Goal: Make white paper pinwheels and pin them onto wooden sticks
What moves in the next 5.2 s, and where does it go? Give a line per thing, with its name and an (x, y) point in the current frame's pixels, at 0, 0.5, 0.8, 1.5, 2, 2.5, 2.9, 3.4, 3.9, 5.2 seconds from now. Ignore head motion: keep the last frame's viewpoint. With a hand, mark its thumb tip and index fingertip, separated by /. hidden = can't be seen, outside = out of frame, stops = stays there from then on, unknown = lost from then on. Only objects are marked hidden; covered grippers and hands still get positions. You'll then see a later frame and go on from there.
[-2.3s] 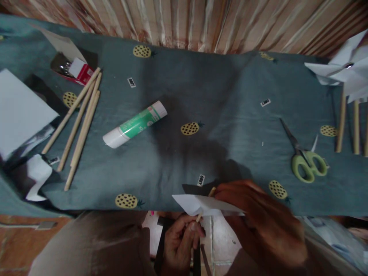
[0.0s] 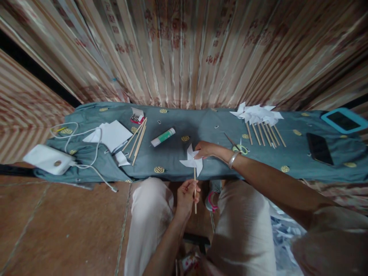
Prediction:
white paper pinwheel on a wooden stick: (193, 163) (193, 161) (193, 162) (193, 162) (196, 148) (212, 122) (211, 122) (211, 123) (211, 122) (210, 120)
left hand: (197, 180)/(197, 183) (199, 181)/(198, 183) (200, 181)/(198, 183) (200, 182)/(198, 184) (200, 169)/(198, 170) (212, 139)/(209, 144) (210, 140)/(207, 146) (212, 143)/(206, 148) stops
right hand: (190, 157)/(192, 156) (191, 157)/(192, 155) (190, 157)/(191, 155) (189, 155)/(191, 155) (203, 132)/(201, 141) (212, 134)/(205, 139) (204, 135)/(203, 142) (224, 121)/(221, 125) (226, 121)/(225, 125) (228, 121)/(224, 130)

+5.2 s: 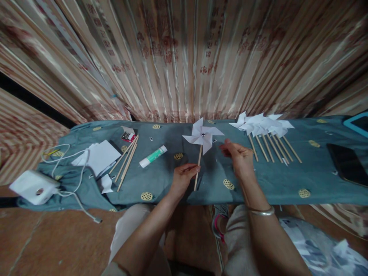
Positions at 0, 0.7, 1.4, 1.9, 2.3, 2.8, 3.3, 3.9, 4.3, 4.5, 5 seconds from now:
white paper pinwheel on a wooden stick: (203, 139) (208, 140) (204, 139) (205, 140) (209, 143) (207, 141) (206, 140) (204, 139) (213, 144) (212, 143) (210, 142)
left hand: (203, 168)/(200, 168) (205, 169)/(201, 169) (203, 168)/(200, 168) (203, 169)/(201, 170) (206, 173)/(203, 173) (204, 170)/(202, 171) (204, 169)/(201, 170) (204, 168)/(201, 169) (209, 174)/(206, 175) (208, 173)/(205, 173) (208, 172)/(204, 172)
right hand: (224, 140)/(221, 149) (221, 143)/(223, 145) (206, 150)/(208, 153) (225, 141)/(226, 148) (220, 144)/(221, 145) (218, 144)/(219, 147) (212, 147)/(214, 149) (229, 142)/(226, 150) (225, 142)/(226, 145) (222, 145)/(223, 147) (218, 146)/(219, 148)

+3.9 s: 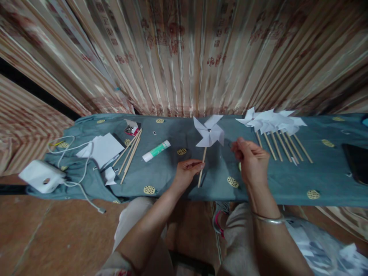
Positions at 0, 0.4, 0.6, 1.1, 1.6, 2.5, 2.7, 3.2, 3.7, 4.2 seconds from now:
white paper pinwheel on a wooden stick: (209, 134) (219, 140) (217, 139) (216, 137) (215, 137) (219, 138) stops
left hand: (208, 164)/(205, 165) (213, 171)/(209, 171) (212, 169)/(208, 169) (212, 168)/(208, 168) stops
right hand: (237, 138)/(233, 146) (232, 138)/(232, 141) (228, 141)/(229, 143) (224, 142)/(225, 144) (220, 143)/(222, 146) (235, 140)/(235, 142) (233, 142)/(233, 145) (221, 147)/(223, 152) (233, 141)/(228, 151) (225, 144)/(223, 151)

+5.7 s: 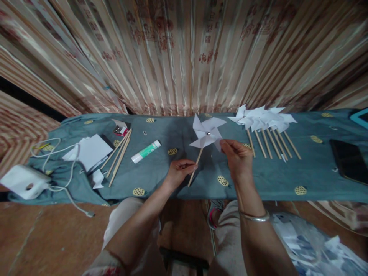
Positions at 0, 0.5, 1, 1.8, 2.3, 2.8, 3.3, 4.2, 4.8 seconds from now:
right hand: (220, 141)/(218, 143) (208, 146)/(207, 152) (205, 147)/(204, 154) (229, 136)/(227, 136) (220, 139)/(221, 141) (209, 145)/(211, 148) (202, 149)/(204, 153) (201, 152)/(200, 158) (212, 151)/(209, 157)

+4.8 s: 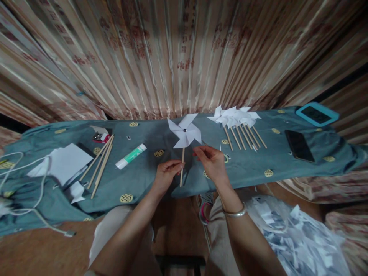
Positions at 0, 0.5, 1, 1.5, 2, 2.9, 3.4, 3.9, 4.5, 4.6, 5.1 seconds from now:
white paper pinwheel on a wooden stick: (185, 135) (189, 141) (188, 144) (186, 143) (184, 143) (180, 141) (177, 139) (184, 142) (186, 142) (185, 141) (183, 140)
left hand: (187, 164)/(185, 165) (189, 171)/(188, 172) (188, 173)/(187, 174) (188, 173)/(186, 174) (187, 172)/(186, 173) (185, 171)/(184, 172) (183, 168)/(182, 169) (186, 172)/(185, 173) (189, 171)/(186, 172) stops
right hand: (195, 148)/(193, 154) (207, 136)/(206, 139) (201, 137)/(201, 143) (199, 139)/(200, 144) (195, 141)/(197, 146) (186, 146)/(188, 149) (185, 144)/(186, 150) (210, 134)/(206, 141) (199, 139)/(200, 146) (198, 140)/(199, 147) (188, 147)/(189, 152)

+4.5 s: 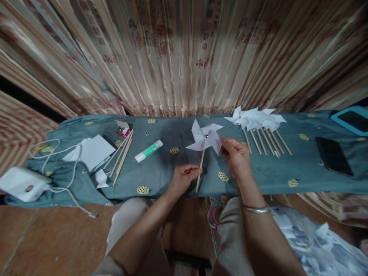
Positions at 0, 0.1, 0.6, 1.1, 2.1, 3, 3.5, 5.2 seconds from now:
white paper pinwheel on a wooden stick: (206, 140) (205, 139) (203, 138) (204, 138) (241, 109) (231, 119) (224, 123) (224, 123)
left hand: (206, 170)/(202, 171) (206, 169)/(202, 170) (205, 167)/(202, 169) (204, 166)/(202, 167) (199, 167)/(200, 168) (199, 168)/(201, 169) (197, 169)/(199, 168) (109, 234)/(118, 238)
right hand: (220, 138)/(220, 145) (219, 139)/(219, 147) (208, 145)/(208, 151) (200, 156)/(200, 160) (245, 123)/(247, 123) (236, 132)/(241, 131) (221, 135)/(222, 135) (184, 163)/(185, 166)

